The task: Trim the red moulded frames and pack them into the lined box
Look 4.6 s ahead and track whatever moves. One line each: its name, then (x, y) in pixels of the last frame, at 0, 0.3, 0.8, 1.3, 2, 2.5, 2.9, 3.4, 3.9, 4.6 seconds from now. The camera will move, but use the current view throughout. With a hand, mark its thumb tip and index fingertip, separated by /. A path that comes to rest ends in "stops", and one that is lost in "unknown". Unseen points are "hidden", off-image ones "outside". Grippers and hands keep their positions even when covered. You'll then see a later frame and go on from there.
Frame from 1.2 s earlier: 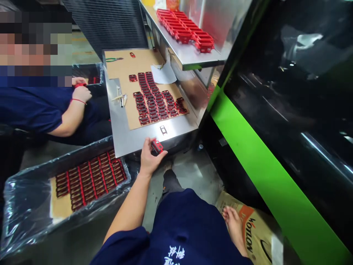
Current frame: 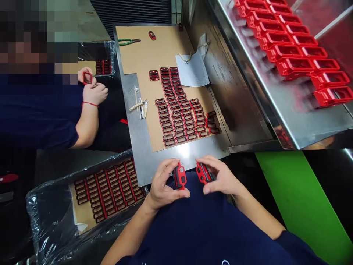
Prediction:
red and black moulded frame: (180, 176) (201, 173) (208, 168) (206, 166) (192, 156) (191, 157) (196, 159) (198, 161) (204, 161) (205, 164)
red and black moulded frame: (204, 173) (231, 163) (239, 154) (242, 151) (246, 147) (236, 147) (231, 151) (233, 150) (237, 147) (234, 151)
left hand: (189, 196)/(178, 160) (209, 188)/(203, 157) (218, 181)/(211, 154) (213, 181)/(205, 153) (177, 161)/(196, 148) (175, 162)/(197, 148) (187, 171)/(195, 147) (194, 172)/(195, 147) (209, 180)/(200, 147) (212, 181)/(201, 147)
right hand: (200, 192)/(194, 160) (226, 190)/(210, 157) (231, 181)/(211, 150) (233, 180)/(214, 150) (220, 176)/(212, 146) (211, 174)/(208, 141) (214, 180)/(208, 147) (215, 179)/(211, 146) (220, 174)/(218, 142) (218, 180)/(214, 147)

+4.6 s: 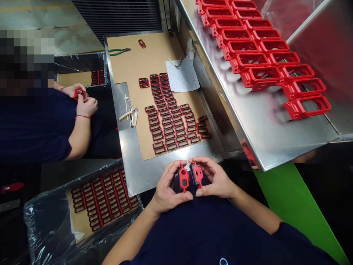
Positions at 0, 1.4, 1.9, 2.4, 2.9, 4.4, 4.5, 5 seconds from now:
red and black moulded frame: (184, 179) (185, 181) (184, 178) (184, 176) (182, 172) (186, 171) (185, 169) (159, 131)
red and black moulded frame: (197, 174) (195, 177) (193, 175) (190, 169) (187, 167) (184, 163) (183, 161) (157, 125)
left hand: (191, 198)/(179, 161) (196, 191)/(189, 162) (192, 187)/(188, 160) (193, 181)/(191, 160) (191, 178)/(191, 160) (181, 171)/(184, 171) (179, 171)/(183, 170) (157, 133)/(158, 134)
right hand: (196, 198)/(194, 161) (196, 198)/(194, 163) (192, 195)/(192, 163) (190, 180)/(189, 160) (188, 172)/(186, 158) (184, 172)/(187, 166) (184, 169)/(186, 166) (192, 165)/(193, 163)

